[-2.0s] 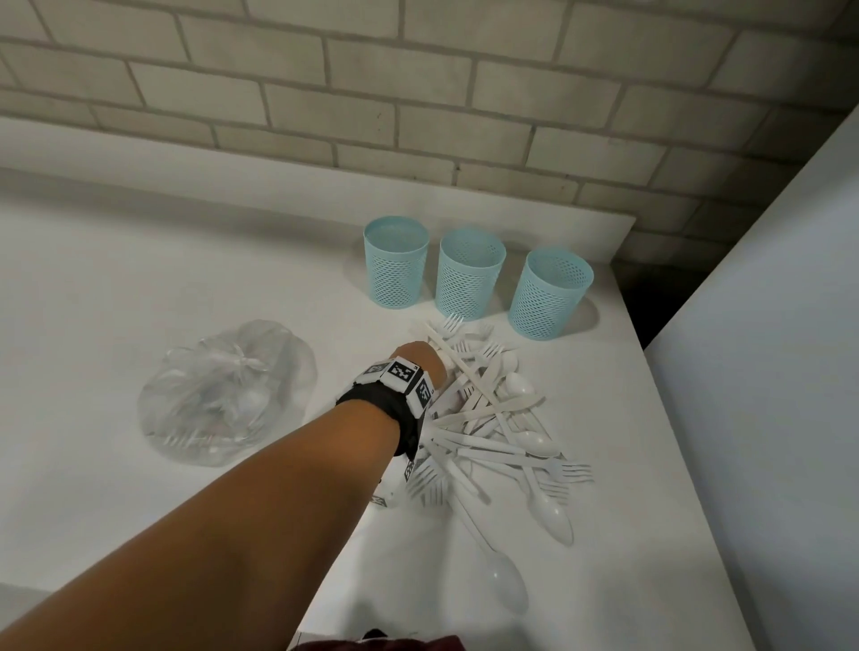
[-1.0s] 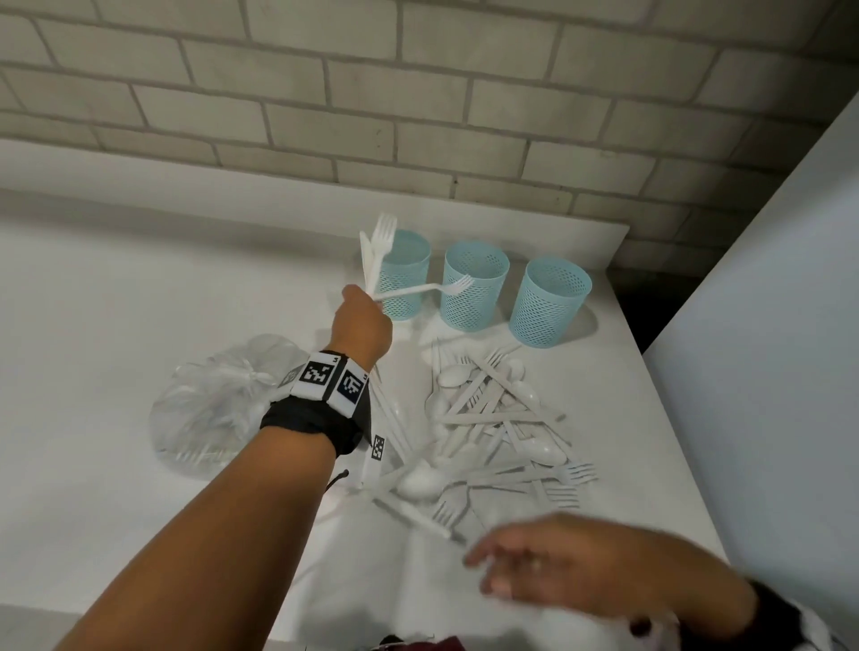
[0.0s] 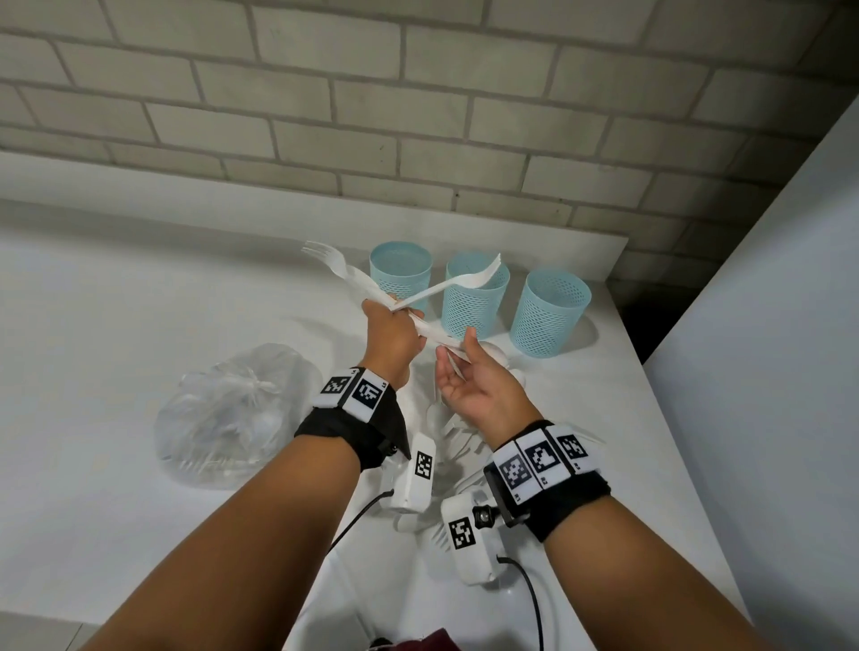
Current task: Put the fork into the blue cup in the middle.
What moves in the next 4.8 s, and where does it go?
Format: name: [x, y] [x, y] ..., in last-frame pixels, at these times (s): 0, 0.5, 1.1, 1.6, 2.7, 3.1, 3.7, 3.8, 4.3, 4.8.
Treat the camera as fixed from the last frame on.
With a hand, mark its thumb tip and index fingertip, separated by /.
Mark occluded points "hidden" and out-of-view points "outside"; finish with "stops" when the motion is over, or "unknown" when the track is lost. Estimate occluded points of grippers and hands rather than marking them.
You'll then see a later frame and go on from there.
white plastic fork: [352, 275] [353, 288] [422, 290] [443, 300] [455, 254] [449, 255] [466, 268] [472, 274] [525, 228] hidden
white plastic fork: [447, 285] [428, 291] [473, 320] [476, 317] [494, 252] [493, 252] [486, 258] [483, 265] [524, 212] [462, 273]
white plastic spoon: [463, 349] [496, 361] [502, 327] [518, 322] [578, 296] stops
pair of white plastic knives: [396, 311] [393, 350] [427, 356] [431, 373] [450, 317] [449, 319] [455, 295] [457, 290] [412, 284] [413, 284]
left hand: [402, 313]/[397, 303] [384, 331]/[386, 324] [424, 333]/[427, 334] [451, 335]/[452, 338] [464, 287]/[476, 291] [460, 287]/[471, 287] [455, 302]/[459, 311] [456, 302]/[456, 311] [409, 258]/[424, 256] [417, 274]/[420, 251]
right hand: [462, 328]/[453, 340] [508, 337]/[499, 339] [495, 291]/[489, 299] [503, 290]/[508, 301] [565, 236]/[573, 230] [508, 238]/[539, 226] [475, 231]/[484, 240] [480, 248]/[479, 249] [566, 206]/[566, 190] [505, 226]/[520, 198]

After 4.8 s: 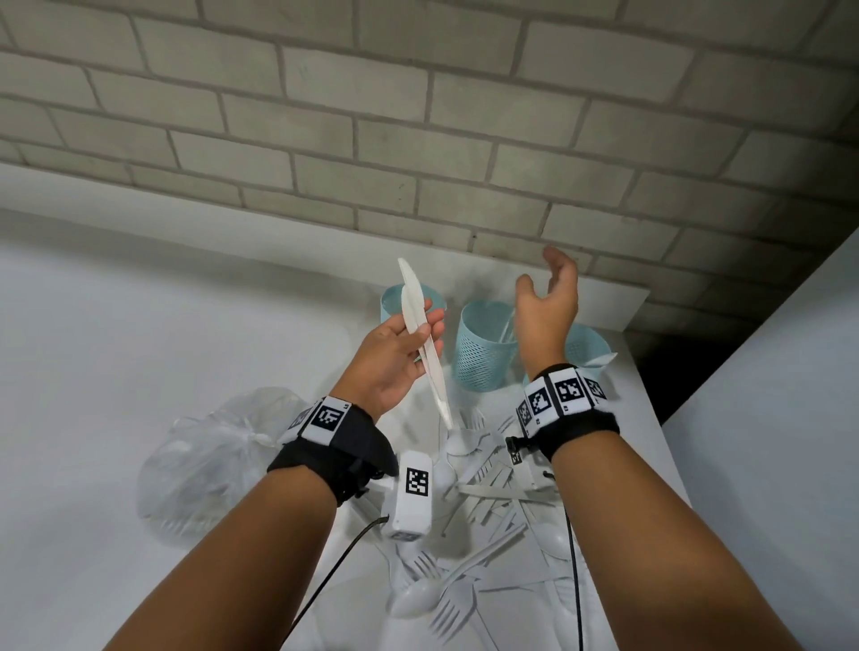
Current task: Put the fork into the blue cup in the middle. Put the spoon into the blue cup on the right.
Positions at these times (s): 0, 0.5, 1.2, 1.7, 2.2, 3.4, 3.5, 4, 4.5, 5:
pair of white plastic knives: [425, 342] [438, 363] [456, 262] [389, 322] stops
bunch of white plastic knives: hidden hidden hidden hidden [510, 490] [456, 470] [455, 465] [472, 487] [483, 441] [478, 411]
white plastic spoon: hidden hidden hidden hidden hidden hidden hidden [479, 428] [481, 391] [474, 402]
left hand: [429, 326]/[434, 302] [445, 344]/[457, 332] [388, 391]/[397, 392] outside/[318, 564] [383, 646]/[380, 529] [457, 430]/[444, 464] [464, 443]/[448, 463] [475, 437]/[475, 433] [502, 409]/[505, 402] [504, 415]/[513, 421]
right hand: [525, 279]/[542, 251] [429, 297]/[425, 281] [461, 237]/[466, 237] [419, 324]/[417, 307] [570, 550]/[601, 509] [489, 471]/[502, 458] [480, 454]/[495, 452] [475, 432]/[478, 416] [481, 384]/[485, 368] [480, 363]/[481, 337]

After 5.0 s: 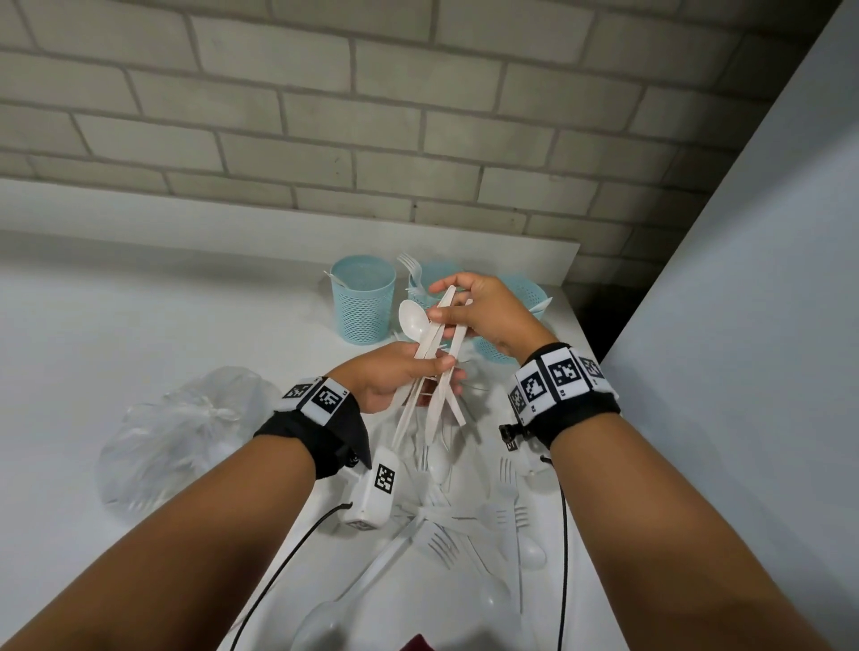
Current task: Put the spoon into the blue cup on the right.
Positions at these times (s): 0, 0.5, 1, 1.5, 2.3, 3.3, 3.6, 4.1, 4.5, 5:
bunch of white plastic knives: [432, 362] [420, 358] [416, 362] [479, 303] [440, 335] [470, 353] [469, 353] [520, 328] [488, 316] [461, 298]
white plastic spoon: [427, 352] [417, 358] [417, 368] [400, 355] hidden [400, 334] [378, 335] [411, 356] [418, 369] [409, 363]
left hand: [455, 360]/[464, 364] [442, 359]/[451, 359] [442, 370]/[449, 375] [406, 335]/[431, 360] [426, 340]/[451, 363] [416, 336]/[422, 339] [402, 327]/[405, 324] [429, 350]/[433, 346] [423, 354]/[447, 357] [416, 349]/[437, 344]
right hand: [429, 316]/[428, 292] [452, 314]/[462, 317] [450, 363]/[450, 348] [479, 330]/[484, 332] [436, 335]/[438, 343] [438, 346]/[441, 364] [441, 369]/[441, 374] [495, 304]/[498, 314] [493, 280]/[479, 301] [439, 276]/[429, 303]

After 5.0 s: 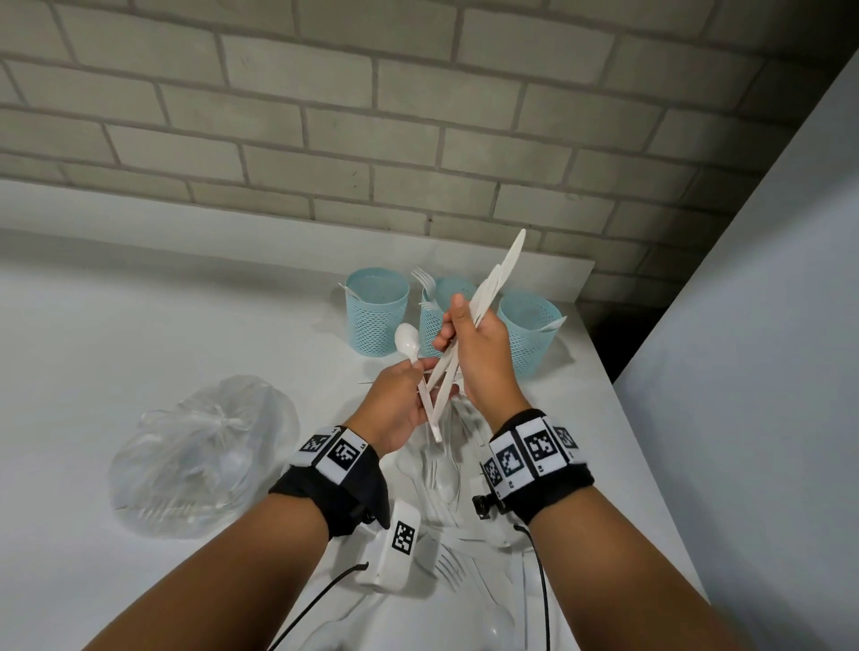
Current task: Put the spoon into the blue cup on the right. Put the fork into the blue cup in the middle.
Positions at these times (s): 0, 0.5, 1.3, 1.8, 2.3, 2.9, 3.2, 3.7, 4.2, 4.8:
bunch of white plastic knives: [475, 315] [424, 291] [401, 306] [400, 296] [434, 235] [385, 279] stops
white plastic spoon: [420, 378] [373, 354] [356, 349] [360, 357] [352, 354] [358, 337] [388, 313] [569, 270] [546, 316] [546, 316]
left hand: [428, 365]/[449, 360] [371, 336]/[400, 340] [336, 323]/[368, 331] [358, 330]/[382, 319] [350, 334]/[364, 327] [353, 327]/[374, 321] [388, 313]/[403, 324] [437, 477]/[414, 416] outside/[357, 491] [410, 537]/[380, 463]
right hand: [454, 294]/[443, 320] [391, 286]/[384, 313] [381, 268]/[374, 285] [367, 269]/[366, 285] [421, 202]/[408, 227] [365, 228]/[375, 225] [355, 275]/[371, 247] [594, 223]/[583, 232] [531, 250]/[541, 245] [486, 570]/[514, 474]

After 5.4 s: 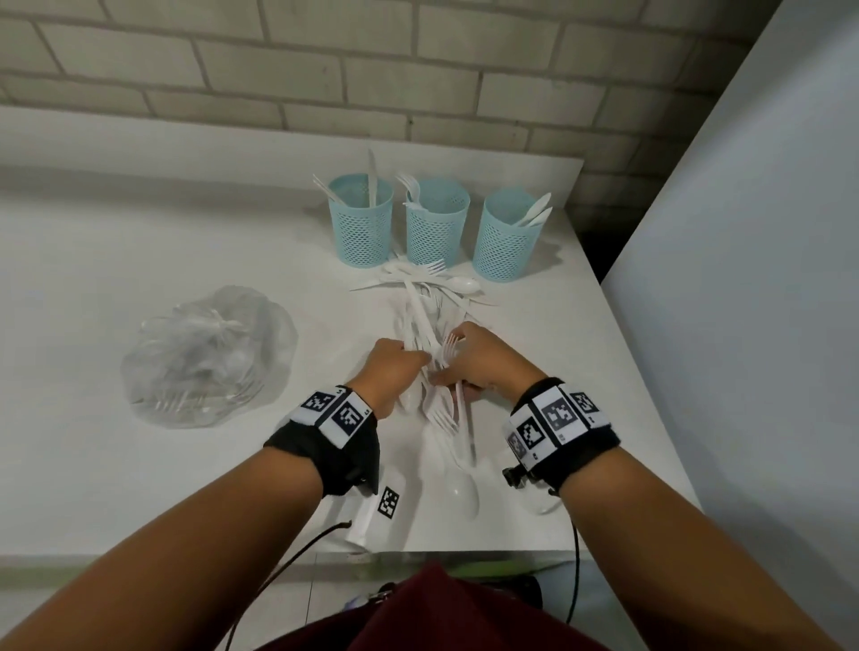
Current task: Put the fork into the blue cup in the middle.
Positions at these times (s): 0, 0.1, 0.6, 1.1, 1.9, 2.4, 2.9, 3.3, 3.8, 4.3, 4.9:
bunch of white plastic forks: hidden hidden [462, 326] [467, 311] [470, 258] [442, 271] [435, 226] [490, 140] [453, 189] [445, 192] [433, 195]
white plastic fork: hidden hidden [403, 356] [404, 327] [395, 322] [389, 317] [376, 311] [365, 306] [337, 269] [348, 289] [464, 200]
white plastic fork: hidden hidden hidden hidden hidden hidden hidden [374, 250] [342, 244] [355, 257] [349, 252]
pair of white plastic spoons: hidden hidden [418, 321] [408, 288] [404, 283] [402, 278] [389, 266] [387, 266] [348, 250] [362, 259] [365, 248]
white plastic spoon: hidden hidden [429, 324] [443, 362] [456, 420] stops
left hand: [425, 360]/[425, 364] [421, 355]/[419, 361] [415, 309]/[432, 302] [418, 276]/[435, 275] [419, 266]/[427, 267] [422, 266]/[424, 274] [399, 247]/[409, 267] [402, 255]/[410, 268] [387, 261]/[354, 265] [387, 259]/[398, 258] [364, 217]/[391, 219]
right hand: [427, 383]/[442, 349] [430, 376]/[443, 343] [431, 317]/[439, 298] [427, 303]/[429, 288] [451, 263]/[436, 248] [422, 272]/[415, 245] [435, 247]/[420, 233] [475, 133]/[473, 128] [436, 153]/[451, 139] [410, 183]/[404, 207] [458, 198]/[449, 196]

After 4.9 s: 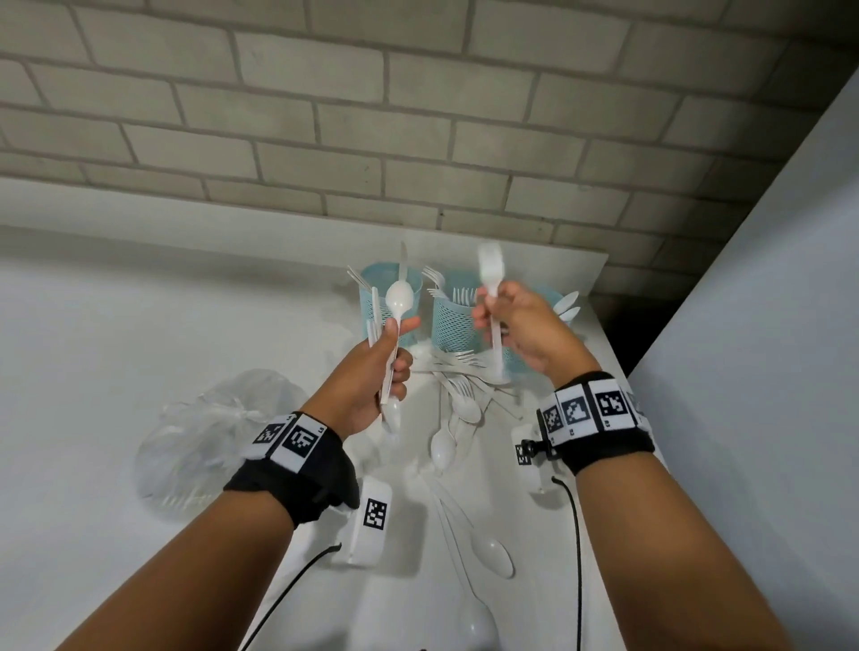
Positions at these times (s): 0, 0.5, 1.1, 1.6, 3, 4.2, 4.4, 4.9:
white plastic fork: [494, 302] [451, 376] [508, 321] [532, 255] hidden [458, 284] stops
white plastic fork: [377, 349] [374, 354] [446, 324] [506, 266] hidden [451, 288] stops
pair of white plastic spoons: [393, 346] [364, 317] [392, 355] [410, 344] [437, 343] [499, 331] [511, 324] [581, 279]
left hand: [395, 316]/[420, 319] [350, 295]/[366, 295] [406, 332]/[419, 332] [423, 321]/[440, 319] [434, 301]/[461, 315] [466, 346]/[491, 365] [461, 343]/[478, 355] [439, 378]/[420, 363]
right hand: [488, 299]/[479, 298] [424, 377]/[422, 377] [485, 305]/[482, 300] [522, 225]/[516, 229] [448, 262]/[444, 250] [526, 271]/[519, 279] [537, 265]/[528, 277] [613, 235]/[598, 239]

